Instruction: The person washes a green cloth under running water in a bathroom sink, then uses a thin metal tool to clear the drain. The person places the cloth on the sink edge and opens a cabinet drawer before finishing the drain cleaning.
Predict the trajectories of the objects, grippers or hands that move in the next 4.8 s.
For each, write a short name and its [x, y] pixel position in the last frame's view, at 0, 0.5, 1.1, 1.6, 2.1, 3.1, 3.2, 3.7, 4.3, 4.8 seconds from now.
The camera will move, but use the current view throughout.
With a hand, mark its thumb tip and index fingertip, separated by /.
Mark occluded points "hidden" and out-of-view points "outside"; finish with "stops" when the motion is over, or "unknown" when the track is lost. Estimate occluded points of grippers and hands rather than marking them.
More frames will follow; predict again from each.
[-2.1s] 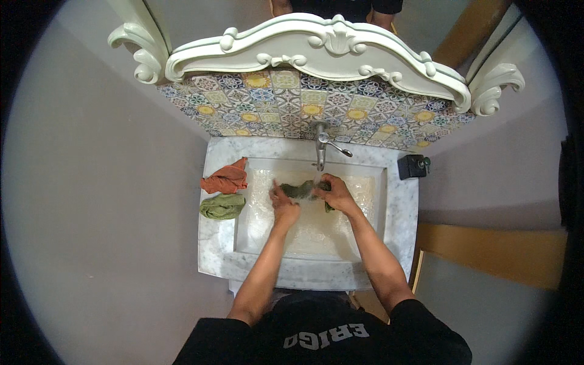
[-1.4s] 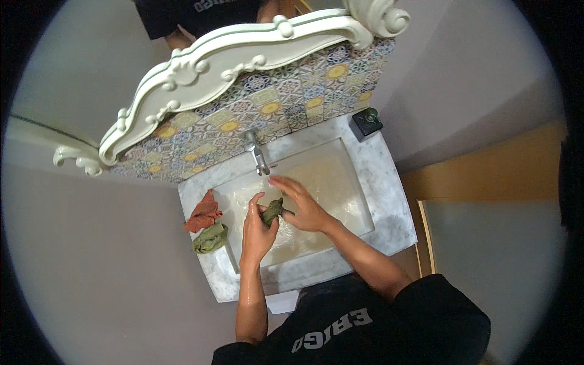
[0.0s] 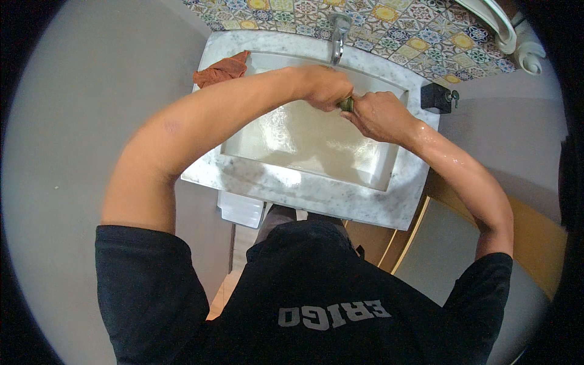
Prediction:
dark green wet cloth: [347, 105] [333, 106] [238, 81] [199, 120] [262, 102] [355, 194] [261, 188] [248, 47] [405, 175] [427, 119]
light green cloth: [214, 101] [214, 101] [211, 101] [190, 128] [246, 70] hidden hidden hidden hidden hidden
orange cloth: [223, 70] [223, 70] [223, 70] [241, 65] [260, 61] [377, 191] [286, 170] [260, 30] [423, 169] [434, 96]
black soap dispenser: [437, 98] [437, 98] [437, 98] [437, 98] [437, 98] [437, 98] [437, 98] [437, 98] [437, 98] [425, 100]
left hand: [335, 105]/[333, 100] [322, 111]/[321, 100] [220, 115]/[210, 104] [201, 126]/[211, 116] [264, 76]/[259, 63] [268, 199]/[280, 188] [223, 200]/[231, 190] [184, 229]/[190, 223] [411, 128]/[421, 95] [416, 118]/[419, 81]
right hand: [347, 115]/[360, 108] [350, 113]/[344, 101] [244, 102]/[243, 77] [210, 133]/[210, 109] [377, 204]/[391, 189] [355, 208]/[372, 195] [282, 198]/[275, 181] [268, 56]/[254, 34] [402, 193]/[422, 173] [421, 124]/[430, 100]

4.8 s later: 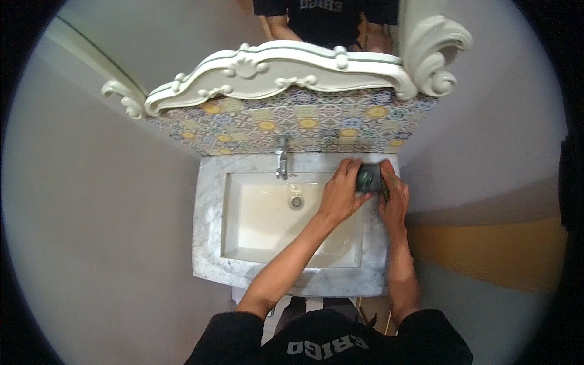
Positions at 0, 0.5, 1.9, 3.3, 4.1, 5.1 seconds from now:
dark green wet cloth: [384, 189] [197, 197] [368, 253] [374, 269] stops
orange cloth: [386, 164] [200, 181] hidden hidden hidden [388, 243]
black soap dispenser: [368, 178] [220, 295] [378, 168] stops
left hand: [367, 196]/[358, 163] [233, 303]/[204, 292] [383, 254]/[366, 226] [267, 283]/[269, 285] [268, 304]/[271, 306] [265, 298]/[271, 295]
right hand: [382, 195]/[380, 171] [202, 199]/[196, 193] [369, 259]/[382, 239] [383, 314]/[405, 301] [301, 313]/[302, 305] [268, 310]/[275, 308]

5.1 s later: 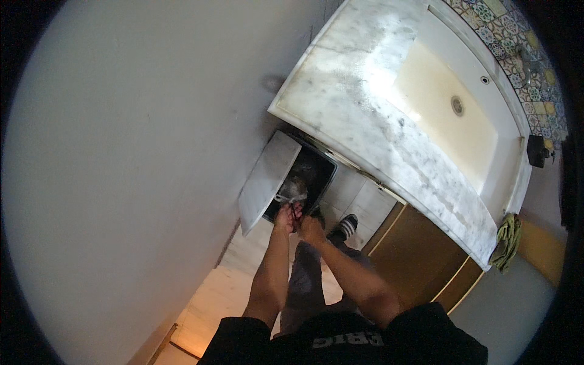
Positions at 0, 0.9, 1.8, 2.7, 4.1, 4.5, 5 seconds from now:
thin black stick: [294, 215] [483, 112] hidden [483, 107] [483, 115] [472, 109] [456, 112]
left hand: [285, 202]/[293, 201] [371, 157]/[379, 142] [391, 125]/[393, 93] [390, 122]/[393, 94] [387, 127]/[389, 99] stops
right hand: [294, 224]/[301, 224] [495, 119]/[489, 114] [455, 107]/[455, 107] [498, 112]/[497, 114] [501, 120]/[501, 125] [485, 113]/[485, 115] [461, 113]/[461, 116]

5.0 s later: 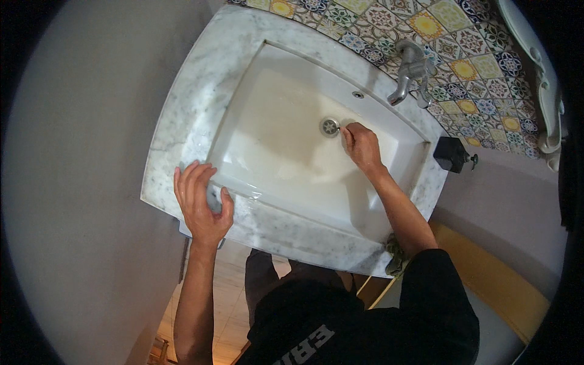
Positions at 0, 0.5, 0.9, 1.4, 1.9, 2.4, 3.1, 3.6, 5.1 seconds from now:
thin black stick: [339, 129] [342, 128] [337, 133] [362, 127] [353, 134] [335, 145] [338, 136] hidden [351, 144]
right hand: [345, 128]/[349, 131] [339, 127]/[341, 125] [342, 130]/[337, 124] [388, 139]/[389, 134] [372, 141]/[374, 136] [344, 160]/[343, 154] [349, 147]/[348, 142] [333, 131]/[330, 128] [369, 159]/[371, 157]

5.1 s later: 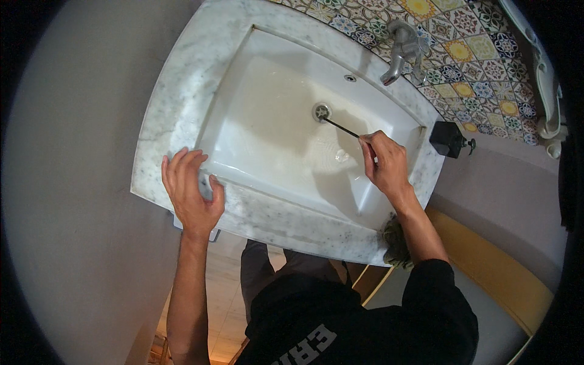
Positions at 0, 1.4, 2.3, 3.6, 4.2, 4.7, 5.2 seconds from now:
thin black stick: [344, 130] [335, 128] [335, 120] [346, 116] [346, 113] [349, 113] [342, 103]
right hand: [363, 144]/[365, 142] [340, 135]/[341, 133] [351, 127]/[340, 120] [369, 117]/[370, 118] [368, 118]/[370, 117] [369, 115]/[369, 115] [358, 100]/[361, 99]

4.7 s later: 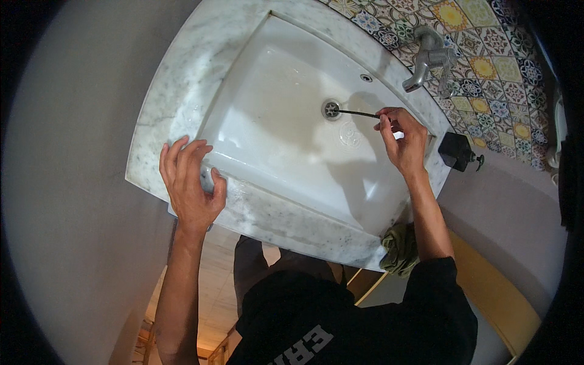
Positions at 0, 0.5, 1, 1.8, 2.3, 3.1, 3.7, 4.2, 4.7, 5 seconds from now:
thin black stick: [361, 113] [356, 103] [349, 97] [347, 99] [350, 97] [340, 101] [347, 103] [350, 103] [363, 123] [350, 111]
right hand: [382, 118]/[383, 118] [373, 101]/[376, 100] [363, 89]/[368, 89] [358, 92]/[363, 90] [364, 90]/[369, 90] [349, 97]/[354, 96] [354, 104]/[356, 104] [366, 103]/[370, 105] [385, 132]/[388, 134] [360, 110]/[364, 110]

